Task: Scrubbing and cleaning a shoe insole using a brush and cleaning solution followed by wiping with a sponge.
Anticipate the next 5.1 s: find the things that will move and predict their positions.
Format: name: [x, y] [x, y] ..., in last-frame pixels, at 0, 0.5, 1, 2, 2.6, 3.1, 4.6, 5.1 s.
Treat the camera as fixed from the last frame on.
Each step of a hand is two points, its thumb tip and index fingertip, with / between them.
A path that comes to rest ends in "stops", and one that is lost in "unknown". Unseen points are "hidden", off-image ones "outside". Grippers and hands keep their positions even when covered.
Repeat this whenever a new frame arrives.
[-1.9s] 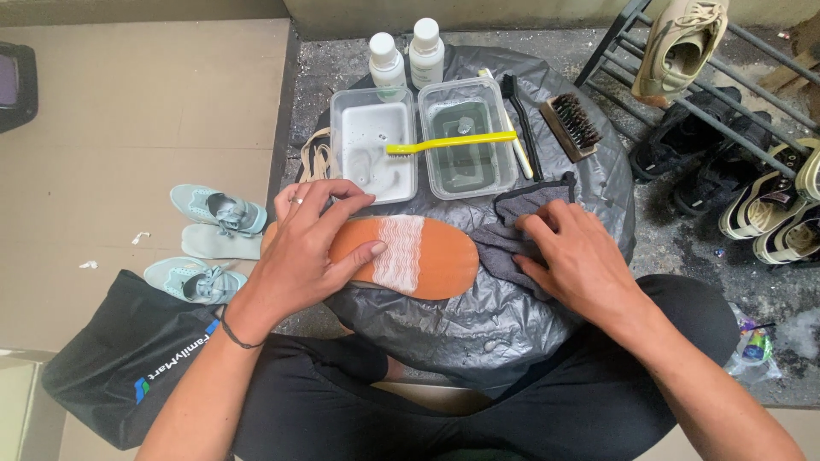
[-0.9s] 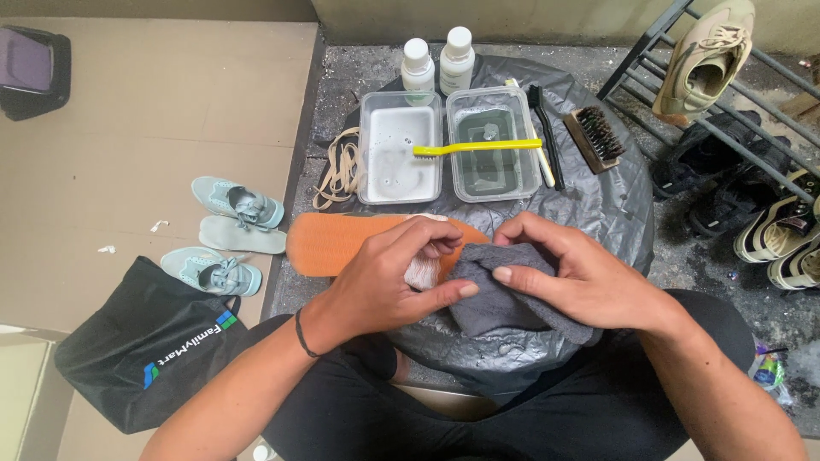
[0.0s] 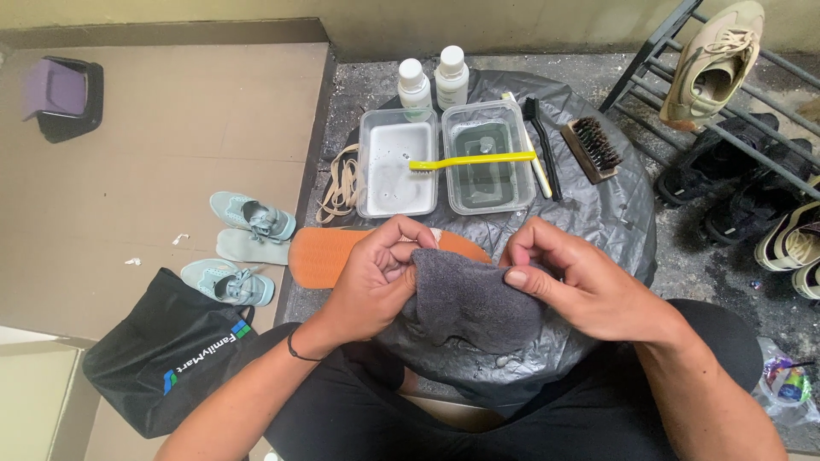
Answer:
gray cleaning cloth with yellow underside: [474, 300] [494, 295] [486, 303] [449, 248] [440, 266] [451, 293] [427, 272] [429, 286]
left hand: [433, 261]/[432, 252] [444, 282]/[456, 270] [458, 301]/[466, 280] [382, 295]/[377, 228] stops
right hand: [510, 272]/[523, 277] [495, 307]/[522, 297] [476, 320]/[481, 305] [433, 263]/[428, 237] [432, 265]/[421, 257] [430, 312]/[418, 301] [406, 284]/[389, 281] [418, 292]/[389, 294]

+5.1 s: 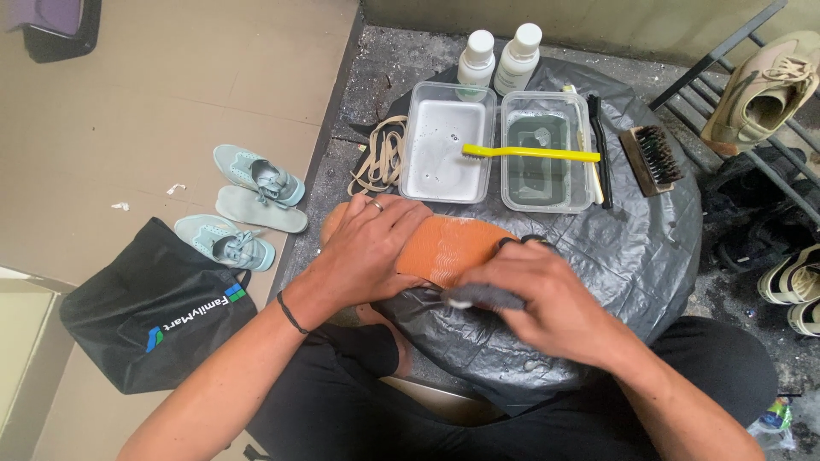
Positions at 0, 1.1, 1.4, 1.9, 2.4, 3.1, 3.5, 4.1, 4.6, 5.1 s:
gray cleaning cloth with yellow underside: [497, 284] [498, 270] [508, 289] [536, 252] [503, 207] [520, 221] [570, 231] [519, 234] [509, 270] [504, 254]
right hand: [483, 289]/[451, 287] [464, 314]/[439, 301] [500, 287]/[472, 272] [550, 229]/[532, 203] [460, 228]/[454, 219] [461, 235]/[457, 222] [500, 241]/[503, 232] [474, 258]/[455, 242] [456, 309]/[440, 307] [443, 279]/[428, 270]

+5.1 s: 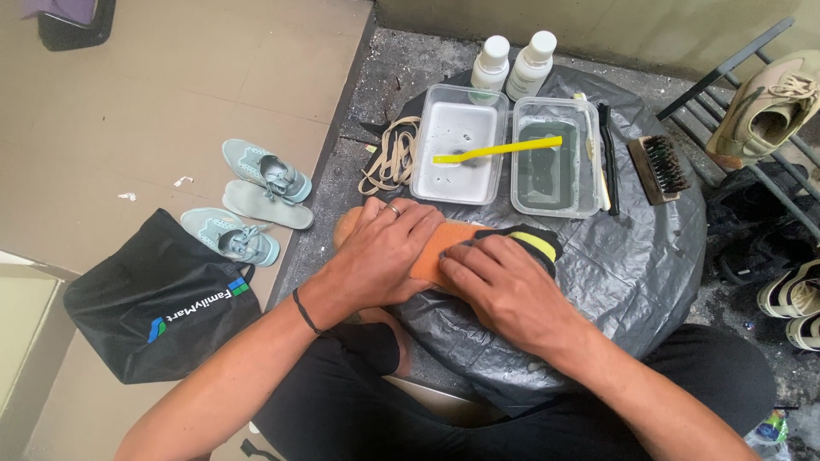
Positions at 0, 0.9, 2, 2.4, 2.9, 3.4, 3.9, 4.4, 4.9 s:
gray cleaning cloth with yellow underside: [515, 254] [514, 265] [520, 271] [512, 226] [552, 238] [523, 257] [522, 293] [536, 293] [532, 282]
right hand: [455, 277]/[439, 267] [458, 295]/[441, 291] [473, 328]/[470, 333] [480, 224]/[470, 207] [511, 242]/[515, 239] [477, 268]/[472, 251] [477, 308]/[477, 294] [463, 313]/[463, 311] [454, 294]/[454, 288]

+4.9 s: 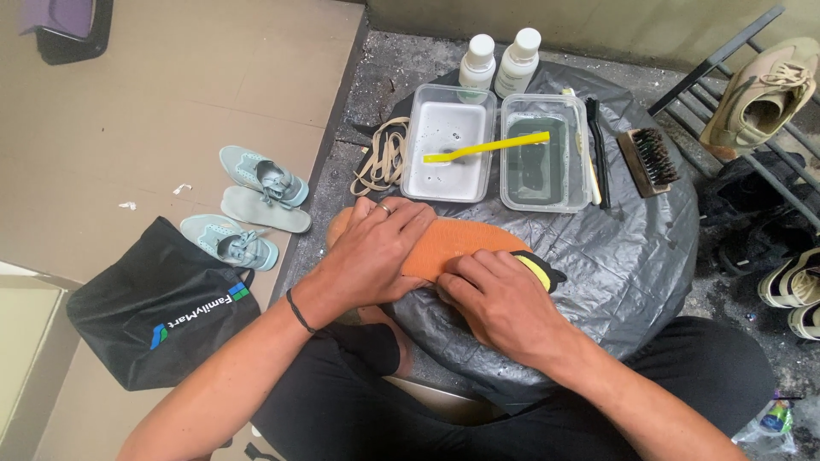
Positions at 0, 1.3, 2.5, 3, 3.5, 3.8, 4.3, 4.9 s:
gray cleaning cloth with yellow underside: [520, 277] [519, 250] [515, 261] [512, 267] [524, 286] [513, 228] [517, 279] [594, 266]
left hand: [420, 286]/[432, 217] [422, 286]/[430, 214] [418, 284]/[431, 214] [418, 284]/[429, 216] [420, 287]/[431, 212] [421, 286]/[433, 216] [423, 287]/[435, 213] [470, 292]/[465, 218]
right hand: [443, 291]/[443, 285] [467, 255]/[461, 245] [444, 287]/[438, 284] [441, 294]/[434, 295] [466, 326]/[450, 307] [466, 229]/[458, 224] [500, 286]/[490, 273] [573, 252]/[565, 229]

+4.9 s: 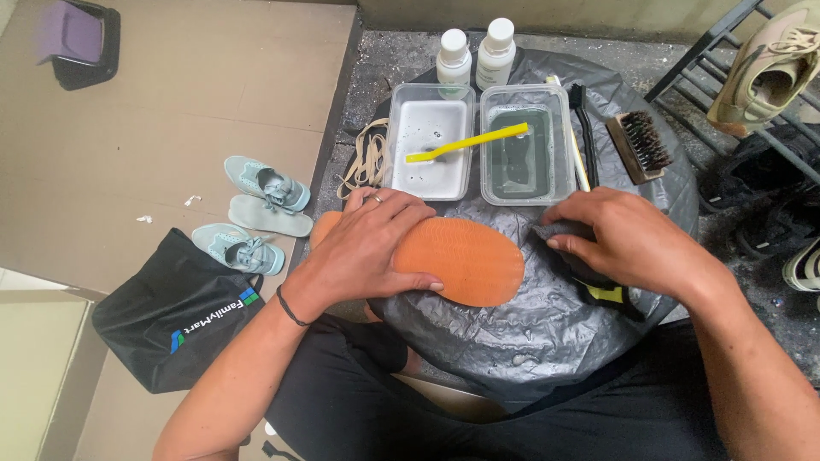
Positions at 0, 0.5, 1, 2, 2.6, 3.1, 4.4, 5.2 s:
gray cleaning cloth with yellow underside: [583, 259] [593, 260] [604, 252] stops
yellow brush: [468, 142] [468, 142] [468, 142] [476, 148] [481, 140] [471, 152] [469, 153] [488, 138]
left hand: [441, 293]/[435, 218] [444, 243]/[428, 218] [406, 193]/[404, 199] [409, 145]/[413, 149] [381, 153]/[381, 141] [380, 153]/[384, 147] [401, 207]/[400, 196] [413, 203]/[413, 192]
right hand: [550, 246]/[543, 223] [552, 252]/[546, 231] [533, 148]/[535, 158] [480, 149]/[478, 142] [492, 134]/[487, 128] [482, 145]/[475, 138] [481, 150]/[478, 145] [505, 137]/[502, 131]

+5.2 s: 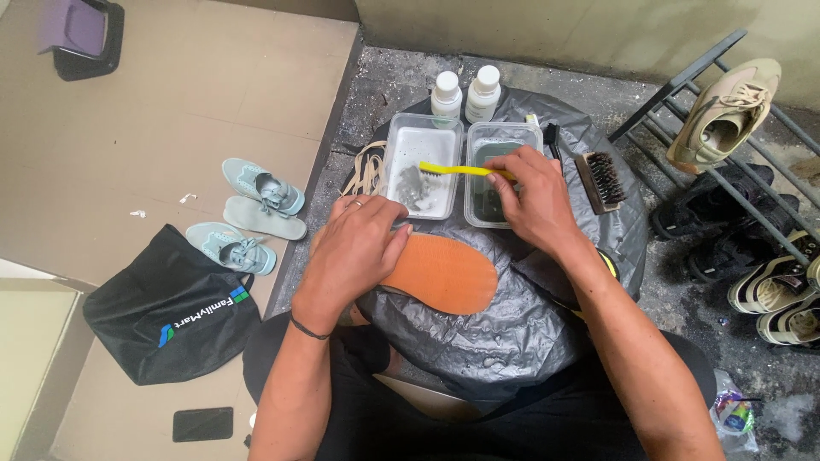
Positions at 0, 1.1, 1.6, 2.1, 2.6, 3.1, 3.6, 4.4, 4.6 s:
yellow brush: [474, 170] [535, 184] [542, 186] [541, 202] [498, 249] [484, 270] [478, 280] [498, 260] [507, 249]
left hand: [406, 228]/[407, 217] [439, 300]/[444, 222] [422, 311]/[441, 237] [416, 311]/[441, 242] [412, 306]/[442, 243] [411, 305]/[444, 241] [415, 306]/[445, 240] stops
right hand: [488, 174]/[486, 169] [551, 189]/[542, 183] [552, 189]/[555, 182] [552, 209]/[548, 188] [478, 248]/[507, 250] [467, 272]/[497, 270] [460, 287]/[489, 282] [481, 264]/[509, 264] [488, 251]/[519, 253]

